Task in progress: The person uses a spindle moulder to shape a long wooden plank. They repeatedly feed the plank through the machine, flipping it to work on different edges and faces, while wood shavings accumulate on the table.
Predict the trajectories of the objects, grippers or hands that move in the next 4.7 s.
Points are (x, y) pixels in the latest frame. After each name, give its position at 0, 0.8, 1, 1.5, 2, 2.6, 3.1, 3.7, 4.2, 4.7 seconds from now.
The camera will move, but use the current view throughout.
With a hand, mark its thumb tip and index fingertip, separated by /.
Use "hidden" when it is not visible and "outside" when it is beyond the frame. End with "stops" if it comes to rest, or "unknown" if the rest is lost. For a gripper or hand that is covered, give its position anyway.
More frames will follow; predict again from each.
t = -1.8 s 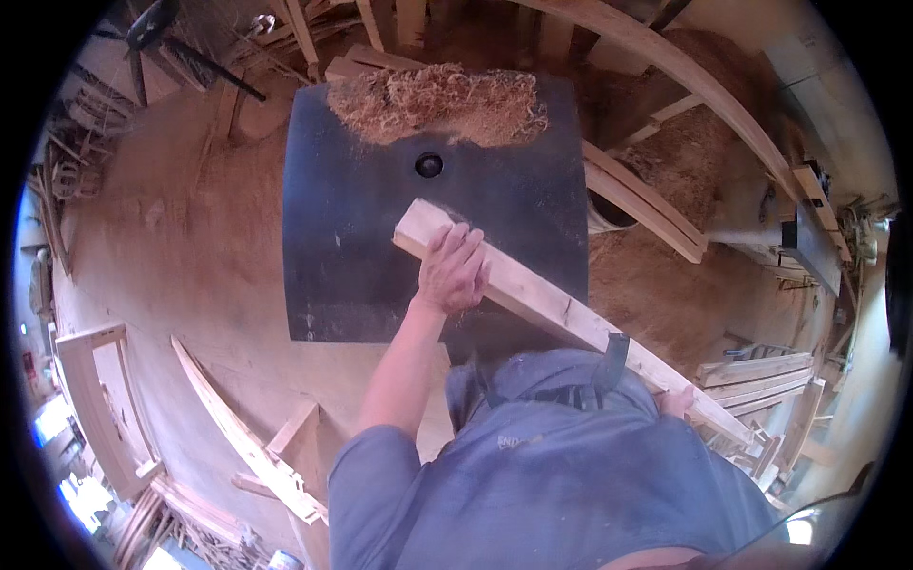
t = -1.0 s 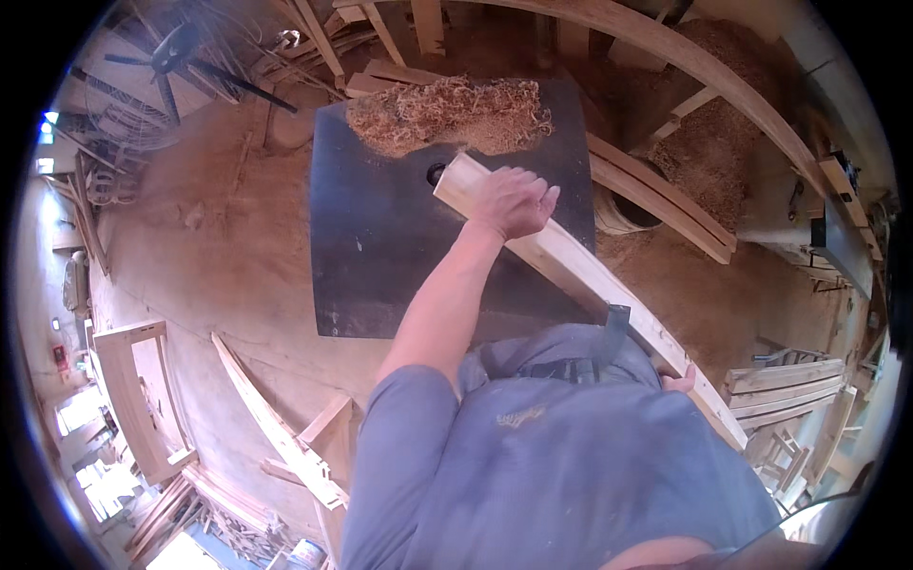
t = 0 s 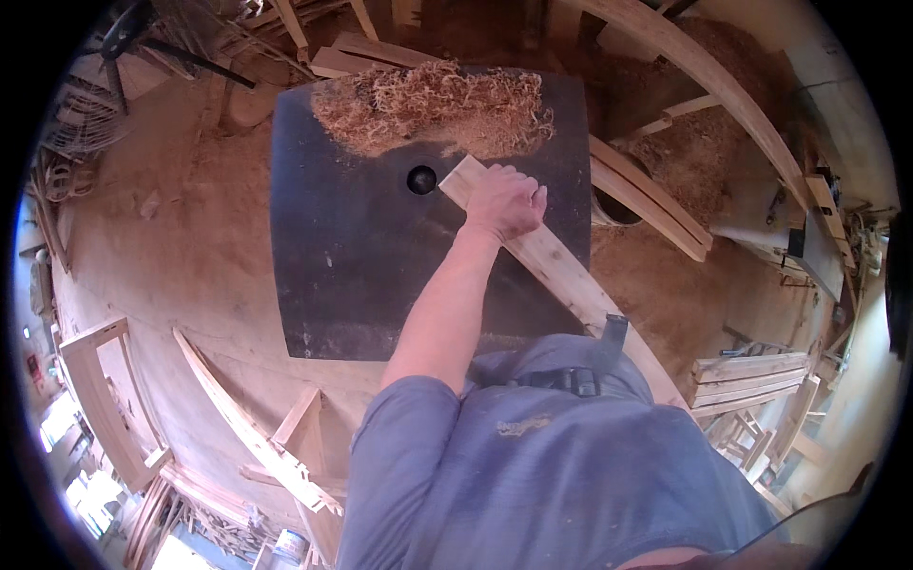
long curved pale wooden plank: (588, 299) (586, 296) (582, 298) (578, 310) (576, 328) (593, 300) (590, 297) (583, 307) (572, 326) (578, 332)
left hand: (543, 190)/(527, 200) (524, 179)/(509, 189) (520, 184)/(507, 193) (503, 198)/(488, 210) (484, 268)/(481, 262) (536, 202)/(521, 211) (532, 188)/(519, 195) (516, 199)/(503, 209) (483, 214)/(471, 227) (363, 249)/(334, 237)
right hand: (674, 387)/(662, 379) (676, 390)/(662, 378) (675, 391)/(661, 378) (679, 388)/(667, 373) (679, 385)/(662, 375) (694, 374)/(676, 368) (688, 382)/(670, 375) (681, 386)/(663, 378) (674, 383)/(661, 376) (677, 378)/(674, 361)

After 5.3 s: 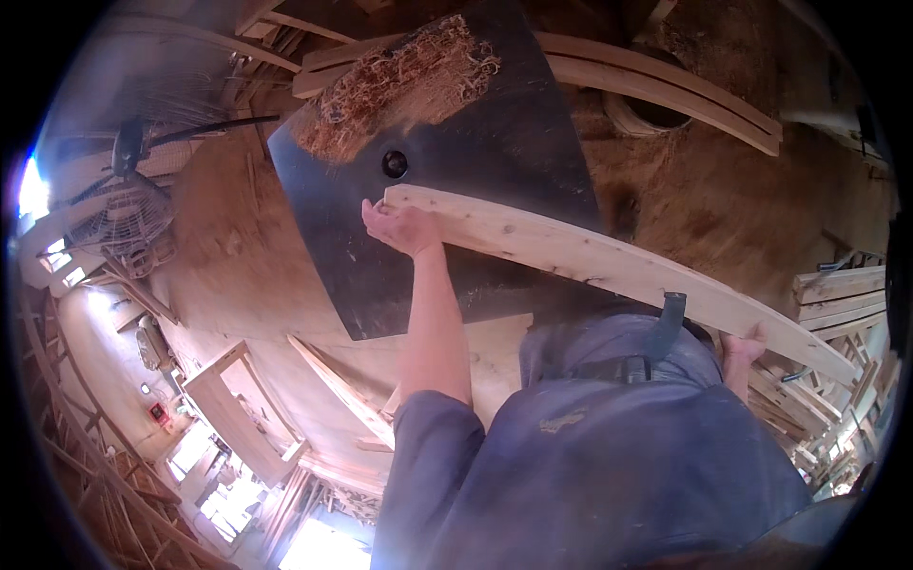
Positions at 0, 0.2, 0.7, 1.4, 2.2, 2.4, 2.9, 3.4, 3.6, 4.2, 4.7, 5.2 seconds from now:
long curved pale wooden plank: (621, 268) (622, 267) (614, 259) (601, 236) (533, 210) (496, 201) (496, 197) (554, 202) (554, 205) (520, 197) (483, 194) (510, 197)
left hand: (386, 210)/(365, 202) (393, 204)/(368, 195) (379, 199)/(353, 187) (357, 192)/(330, 183) (301, 200)/(277, 198) (279, 202)/(257, 200) (281, 188)/(267, 195) (422, 162)/(380, 177) (412, 168)/(375, 179) (347, 184)/(321, 191) (299, 184)/(281, 193) (341, 170)/(308, 186)
right hand: (760, 322)/(747, 303) (760, 328)/(748, 307) (758, 321)/(747, 302) (807, 312)/(799, 299) (804, 266)/(792, 255) (791, 253)/(779, 243) (768, 241)/(755, 225) (819, 266)/(806, 253) (818, 262)/(804, 249) (798, 233)/(782, 221) (760, 230)/(745, 213) (819, 268)/(811, 256)

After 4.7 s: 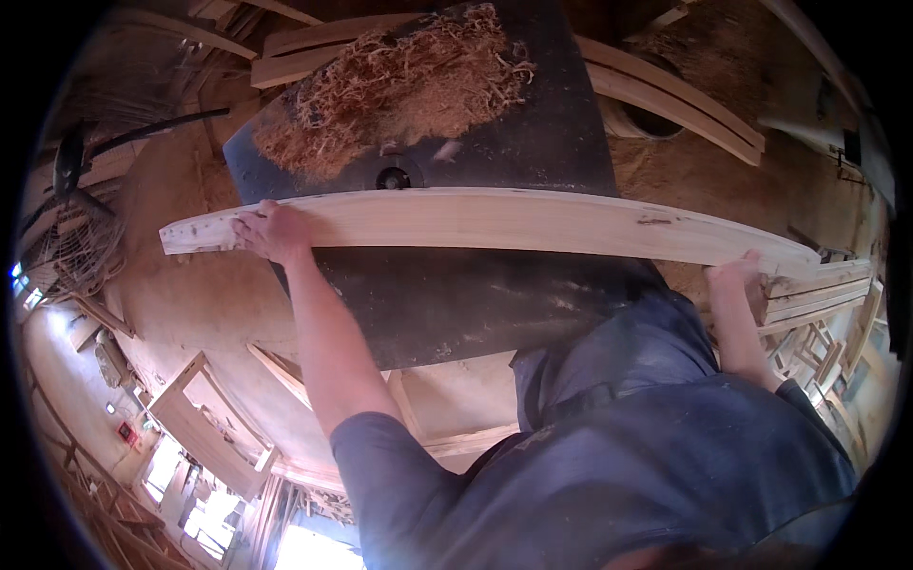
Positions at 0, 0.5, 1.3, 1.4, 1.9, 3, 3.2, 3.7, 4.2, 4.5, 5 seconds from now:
long curved pale wooden plank: (492, 219) (521, 222) (526, 237) (519, 235) (493, 237) (457, 233) (445, 230) (432, 228) (442, 220) (444, 218) (430, 218)
left hand: (262, 207)/(241, 216) (313, 188)/(273, 208) (395, 220)/(361, 233) (389, 222)/(359, 228) (343, 234)/(323, 235) (301, 236)/(284, 239) (285, 238)/(273, 240) (309, 229)/(289, 234) (338, 204)/(303, 235) (334, 204)/(300, 229) (308, 207)/(286, 233)
right hand: (752, 247)/(737, 228) (798, 275)/(789, 262) (806, 242)/(791, 243) (805, 241)/(791, 242) (795, 238)/(783, 236) (778, 233)/(766, 231) (770, 226)/(759, 226) (750, 210)/(737, 210) (734, 197)/(724, 193) (707, 248)/(711, 212) (691, 254)/(689, 219)

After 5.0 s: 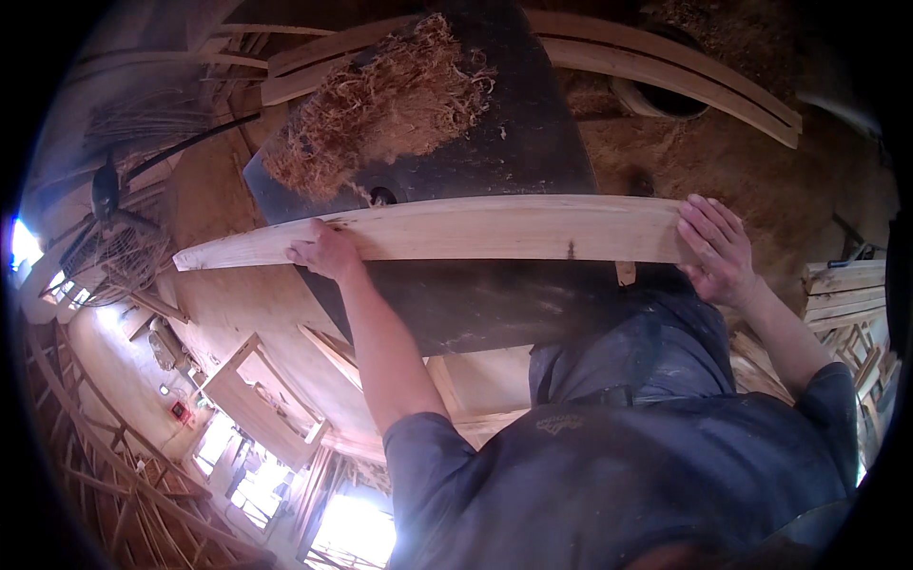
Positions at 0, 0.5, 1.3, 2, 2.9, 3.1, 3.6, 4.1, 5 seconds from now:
long curved pale wooden plank: (407, 231) (370, 236) (360, 237) (362, 237) (344, 257) (341, 265) (361, 299) (354, 282) (374, 304)
left hand: (316, 218)/(303, 239) (287, 229)/(273, 255) (302, 232)/(283, 264) (288, 241)/(274, 269) (255, 295)/(266, 283) (262, 310)/(269, 300) (297, 361)/(309, 347) (292, 346)/(303, 331) (310, 373)/(321, 358)
right hand: (691, 261)/(684, 223) (642, 248)/(621, 208) (674, 236)/(654, 196) (646, 229)/(629, 195) (533, 218)/(486, 186) (505, 213)/(448, 188) (440, 221)/(391, 212) (493, 175)/(430, 163) (433, 226)/(384, 219)

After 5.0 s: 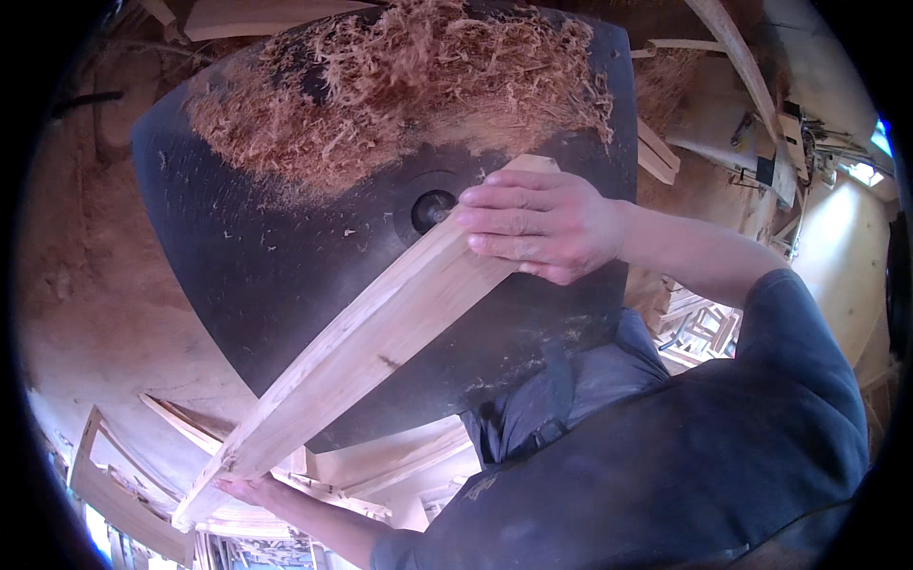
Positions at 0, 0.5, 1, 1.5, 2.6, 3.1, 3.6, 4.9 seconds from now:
long curved pale wooden plank: (328, 370) (347, 399) (396, 427) (473, 366) (434, 310) (536, 299) (620, 298) (615, 284)
left hand: (212, 477)/(215, 450) (280, 493)/(267, 493) (313, 510)/(312, 482) (496, 361)/(478, 353) (151, 281)/(125, 314) (242, 236)/(187, 263) (562, 265)/(516, 287) (420, 245)/(367, 267)
right hand: (522, 257)/(476, 241) (457, 317)/(415, 321) (577, 253)/(540, 241) (712, 247)/(717, 222) (633, 274)/(634, 278) (675, 297)/(672, 302) (695, 306)/(693, 306) (702, 282)/(700, 282)

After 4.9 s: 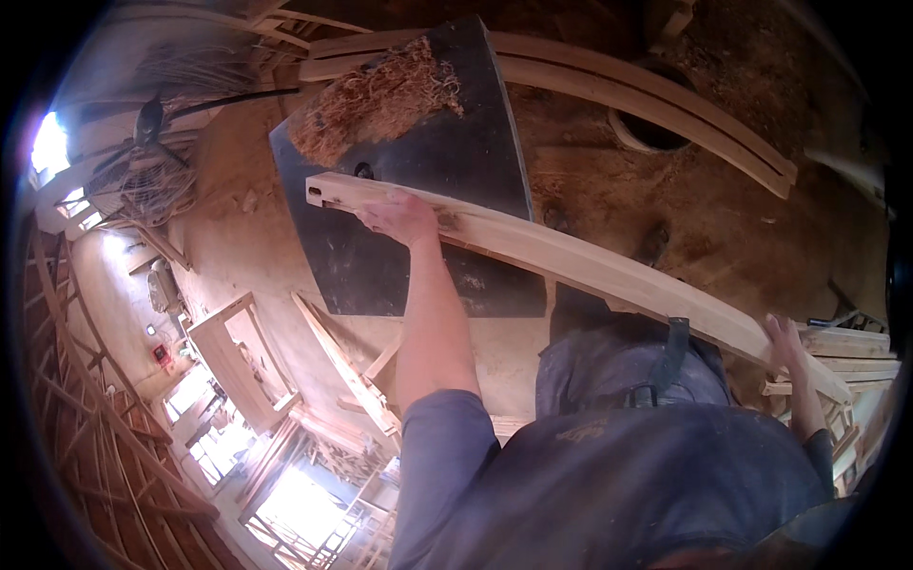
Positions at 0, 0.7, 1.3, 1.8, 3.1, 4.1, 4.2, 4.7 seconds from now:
long curved pale wooden plank: (571, 259) (528, 243) (499, 230) (473, 225) (493, 227) (479, 229) (476, 228) (463, 223)
left hand: (393, 195)/(364, 203) (350, 182)/(332, 193) (323, 178)/(308, 190) (305, 175)/(293, 185) (379, 177)/(357, 183) (363, 182)/(339, 186) (362, 183)/(336, 185) (335, 178)/(314, 190)
right hand: (769, 322)/(773, 325) (747, 299)/(754, 312) (727, 281)/(735, 298) (703, 271)/(710, 288) (740, 299)/(741, 319) (706, 276)/(715, 296) (700, 272)/(709, 294) (686, 261)/(696, 279)

